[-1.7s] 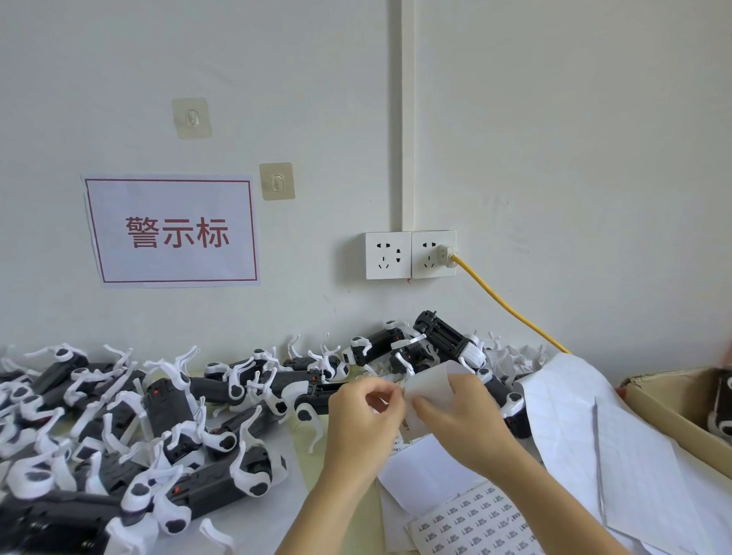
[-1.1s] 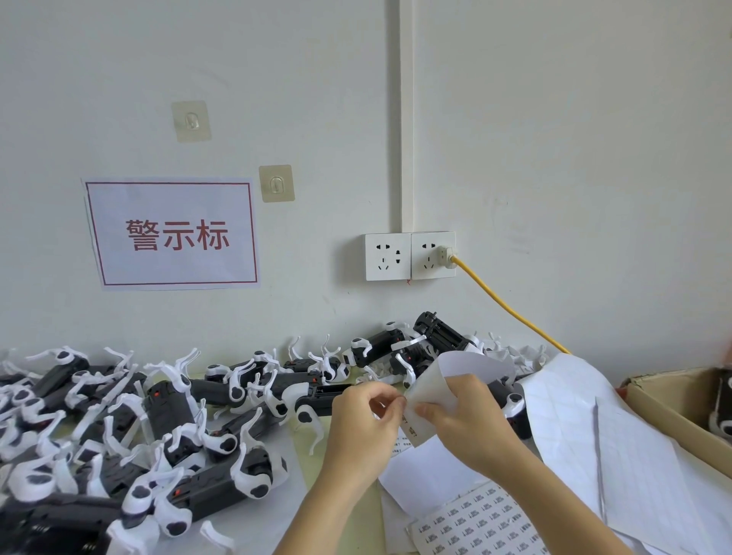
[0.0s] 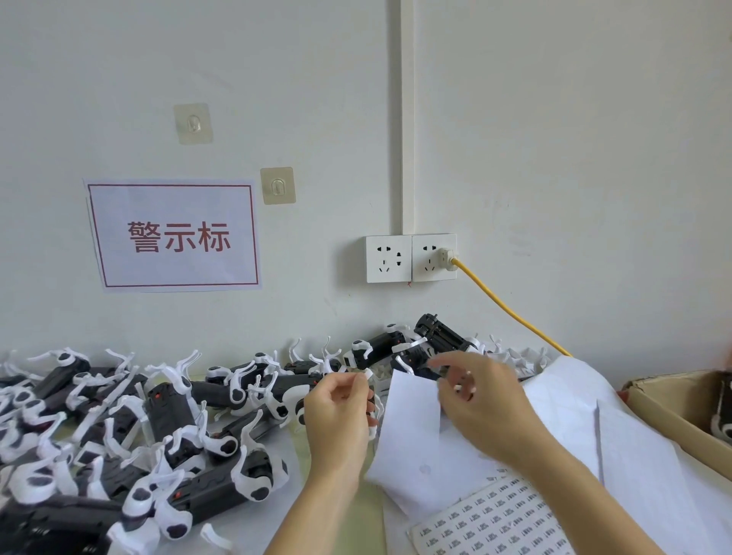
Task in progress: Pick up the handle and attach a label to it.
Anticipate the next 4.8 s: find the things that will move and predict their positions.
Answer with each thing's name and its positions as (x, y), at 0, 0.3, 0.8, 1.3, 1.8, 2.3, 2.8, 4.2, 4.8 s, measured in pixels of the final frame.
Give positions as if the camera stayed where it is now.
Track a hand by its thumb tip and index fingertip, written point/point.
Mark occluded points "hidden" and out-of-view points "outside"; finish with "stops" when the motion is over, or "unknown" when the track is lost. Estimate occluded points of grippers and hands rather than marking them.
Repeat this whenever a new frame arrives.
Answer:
black handle with white legs: (304, 403) (304, 403) (304, 403) (304, 403) (304, 403) (304, 403) (334, 385) (390, 398) (389, 400)
small white sticker label: (368, 374) (370, 374) (393, 372) (401, 379) (401, 381) (423, 378) (418, 380) (399, 393) (401, 396)
left hand: (361, 375)/(370, 383) (361, 383)/(375, 387) (380, 379)/(396, 370) (397, 383)/(404, 387) (395, 383)/(403, 387) (337, 407)/(344, 351) (346, 387)/(320, 372) (408, 396)/(391, 345) (404, 407)/(397, 350)
right hand: (438, 377)/(423, 357) (391, 421)/(351, 375) (417, 394)/(402, 380) (415, 396)/(400, 387) (407, 381)/(402, 386) (433, 377)/(425, 385) (426, 378)/(421, 388) (403, 389)/(409, 402) (405, 389)/(409, 401)

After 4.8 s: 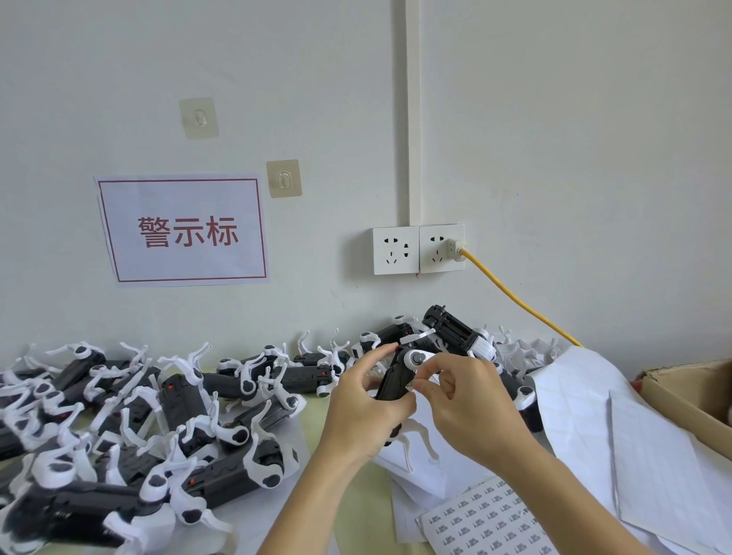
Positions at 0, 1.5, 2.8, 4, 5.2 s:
black handle with white legs: (395, 381) (395, 378) (382, 374) (403, 376) (407, 351)
small white sticker label: (409, 386) (410, 380) (393, 363) hidden (413, 360)
left hand: (412, 397)/(405, 340) (413, 381)/(405, 339) (394, 376)/(390, 331) (428, 381)/(421, 333) (374, 349)/(386, 360)
right hand: (413, 379)/(417, 391) (411, 376)/(410, 381) (421, 386)/(387, 354) (420, 356)/(426, 306) (431, 342)/(441, 330)

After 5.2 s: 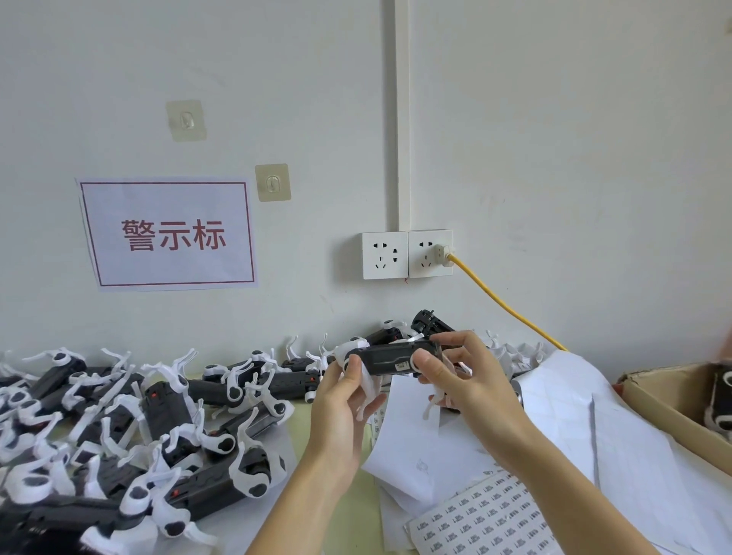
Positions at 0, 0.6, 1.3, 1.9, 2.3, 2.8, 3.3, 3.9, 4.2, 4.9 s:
black handle with white legs: (395, 358) (441, 379) hidden hidden hidden hidden hidden hidden hidden hidden
black handle with white legs: (288, 385) (288, 385) (291, 383) (293, 381) (307, 342) (338, 314) (420, 366) (401, 363) (373, 365) (350, 397)
small white sticker label: (401, 366) (458, 365) hidden hidden hidden hidden hidden hidden hidden hidden
left hand: (362, 355)/(375, 366) (362, 354)/(382, 388) (362, 373)/(363, 363) (307, 380)/(328, 369) (308, 317)/(307, 314) (353, 320)/(351, 326) (441, 383)/(426, 367) (398, 373)/(416, 338) (375, 376)/(386, 347) (350, 400)/(356, 367)
right hand: (419, 349)/(429, 336) (475, 348)/(464, 373) (521, 348)/(494, 335) (454, 379)/(429, 373) (452, 384)/(426, 378) (416, 368)/(395, 366) (430, 336)/(402, 363) (417, 357)/(417, 385) (433, 369)/(420, 379) (412, 462)/(435, 430)

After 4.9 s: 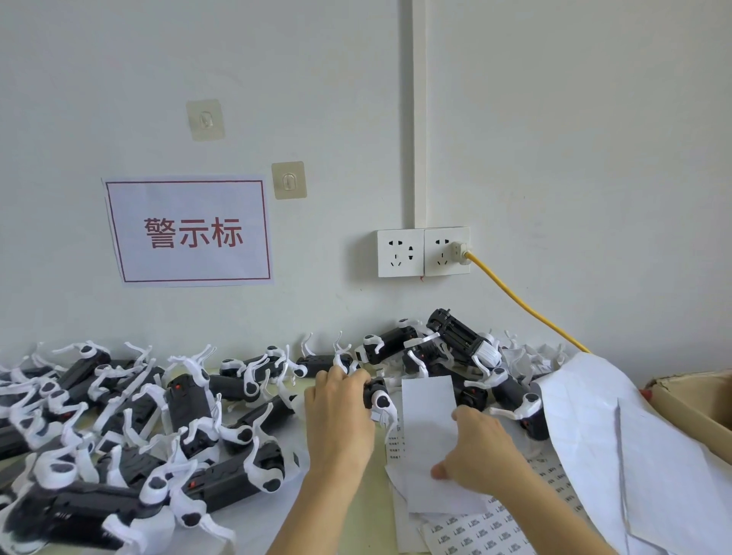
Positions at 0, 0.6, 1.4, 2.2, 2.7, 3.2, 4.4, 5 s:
white label sheet: (432, 444) (443, 442) (458, 387) (479, 351) (468, 349) (461, 361) (453, 389) (510, 397)
black handle with white legs: (364, 395) (367, 394) (343, 408) stops
small white sticker label: hidden hidden hidden hidden hidden (432, 378) (383, 356) (395, 360)
left hand: (364, 398)/(370, 366) (377, 397)/(373, 368) (437, 367)/(437, 360) (447, 361)/(444, 356) (430, 365)/(434, 361) (425, 374)/(440, 383) (374, 356)/(383, 356) (388, 363)/(398, 365)
right hand: (427, 463)/(450, 431) (430, 435)/(469, 449) (475, 347)/(461, 364) (454, 360)/(451, 357) (438, 370)/(428, 365) (438, 378)/(438, 400) (489, 380)/(509, 370) (411, 395)/(381, 358)

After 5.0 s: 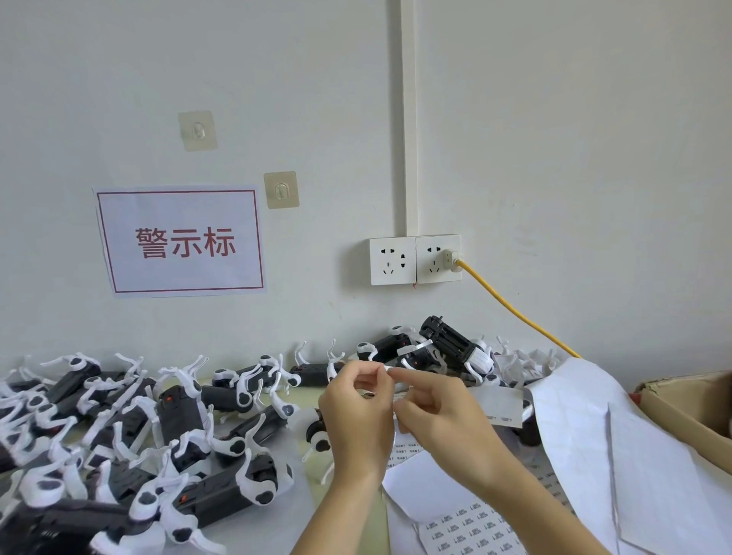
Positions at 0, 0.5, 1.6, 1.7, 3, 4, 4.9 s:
black handle with white legs: (321, 423) (321, 423) (390, 400) (390, 398) (391, 405) (391, 404) (381, 402)
small white sticker label: (387, 368) (413, 380) (409, 399) (407, 399) (406, 407) (405, 402) (393, 387)
left hand: (381, 371)/(390, 374) (344, 373)/(364, 350) (420, 410)/(408, 354) (419, 417)/(409, 355) (411, 420)/(410, 360) (405, 410)/(416, 374) (392, 398)/(394, 352)
right hand: (403, 404)/(372, 368) (426, 385)/(410, 383) (414, 396)/(415, 405) (412, 397)/(415, 406) (410, 401)/(411, 414) (409, 398)/(404, 407) (419, 400)/(383, 375)

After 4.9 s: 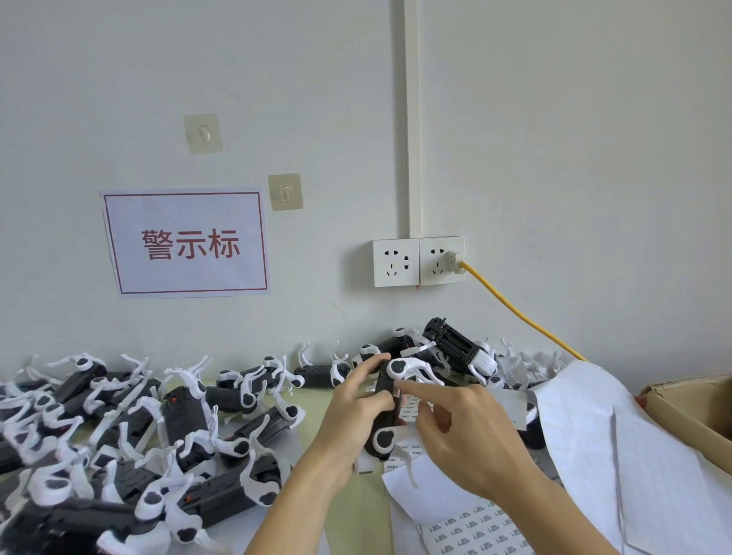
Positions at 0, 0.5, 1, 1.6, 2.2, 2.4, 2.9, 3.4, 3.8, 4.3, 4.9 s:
black handle with white legs: (385, 404) (382, 399) (379, 392) (407, 403) (416, 379) (420, 370) (401, 365) (422, 388) (654, 270) hidden hidden
black handle with white legs: (318, 375) (318, 375) (318, 375) (318, 375) (318, 375) (318, 375) (318, 375) (318, 375) (318, 375) (335, 370) (325, 375)
small white sticker label: (397, 389) (395, 381) hidden hidden (440, 381) (444, 373) (414, 372) (437, 382) hidden hidden hidden
left hand: (396, 400)/(398, 354) (383, 381)/(390, 352) (390, 375)/(382, 346) (423, 418)/(449, 359) (417, 378)/(393, 354) (413, 367)/(399, 368) (370, 353)/(376, 367) (365, 358)/(394, 401) (355, 369)/(386, 409) (351, 368)/(357, 367) (349, 394)/(353, 356)
right hand: (422, 402)/(387, 377) (427, 398)/(392, 372) (437, 396)/(395, 384) (414, 377)/(412, 335) (458, 347)/(439, 337) (468, 343)/(442, 349) (445, 355)/(440, 340) (453, 364)/(443, 375) (715, 333)/(653, 317) (564, 347)/(538, 329) (510, 354)/(485, 343)

